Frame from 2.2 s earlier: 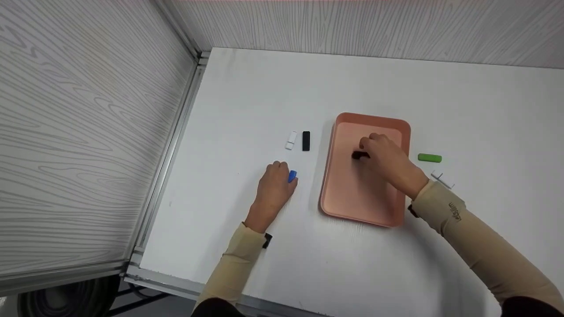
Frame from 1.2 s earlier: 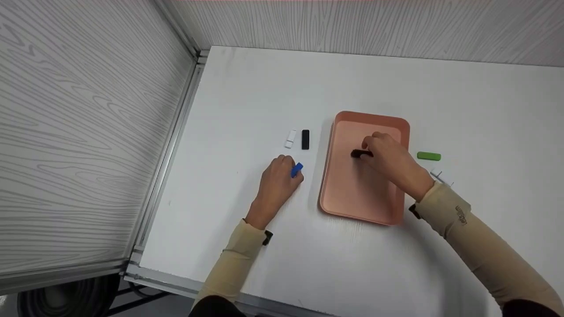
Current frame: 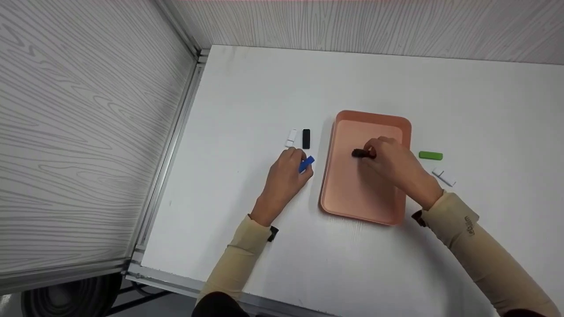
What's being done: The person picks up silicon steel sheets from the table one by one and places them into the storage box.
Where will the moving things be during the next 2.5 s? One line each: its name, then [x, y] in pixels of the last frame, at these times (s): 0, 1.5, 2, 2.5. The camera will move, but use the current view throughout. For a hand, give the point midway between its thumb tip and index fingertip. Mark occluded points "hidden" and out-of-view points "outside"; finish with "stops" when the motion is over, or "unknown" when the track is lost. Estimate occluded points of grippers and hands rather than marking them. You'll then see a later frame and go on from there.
blue USB-like stick: [306, 164] [341, 155] [352, 153] [357, 152]
left hand: [304, 159] [338, 150] [347, 149] [352, 148]
right hand: [361, 152] [386, 150] [401, 150] [413, 153]

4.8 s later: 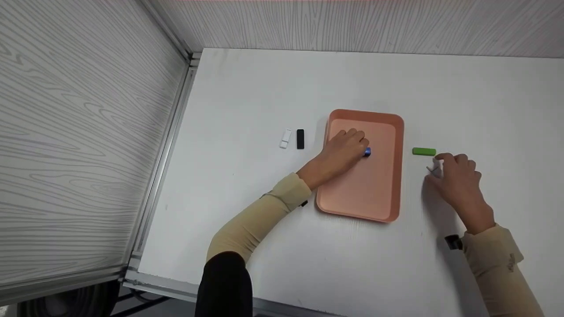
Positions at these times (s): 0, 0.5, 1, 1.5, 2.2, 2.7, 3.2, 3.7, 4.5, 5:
white USB-like stick: [436, 168] [437, 169] [436, 169] [436, 169] [432, 167] [430, 163] [424, 161] [416, 161] [400, 161] [390, 163]
left hand: [358, 143] [359, 143] [358, 144] [359, 143] [355, 139] [351, 138] [347, 135] [340, 129] [323, 128] [311, 129]
right hand: [431, 163] [431, 166] [432, 165] [432, 165] [429, 164] [422, 159] [415, 156] [407, 155] [391, 156] [380, 159]

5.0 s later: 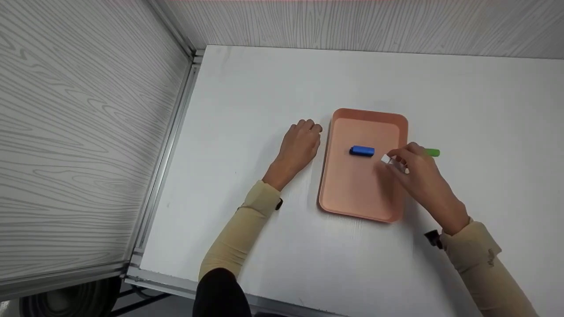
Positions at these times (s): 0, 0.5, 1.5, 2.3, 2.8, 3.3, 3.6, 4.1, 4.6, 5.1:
white USB-like stick: [393, 163] [383, 164] [366, 169] [361, 170] [358, 173] stops
left hand: [314, 128] [307, 128] stops
right hand: [383, 159] [377, 159] [360, 168] [355, 169] [352, 172] stops

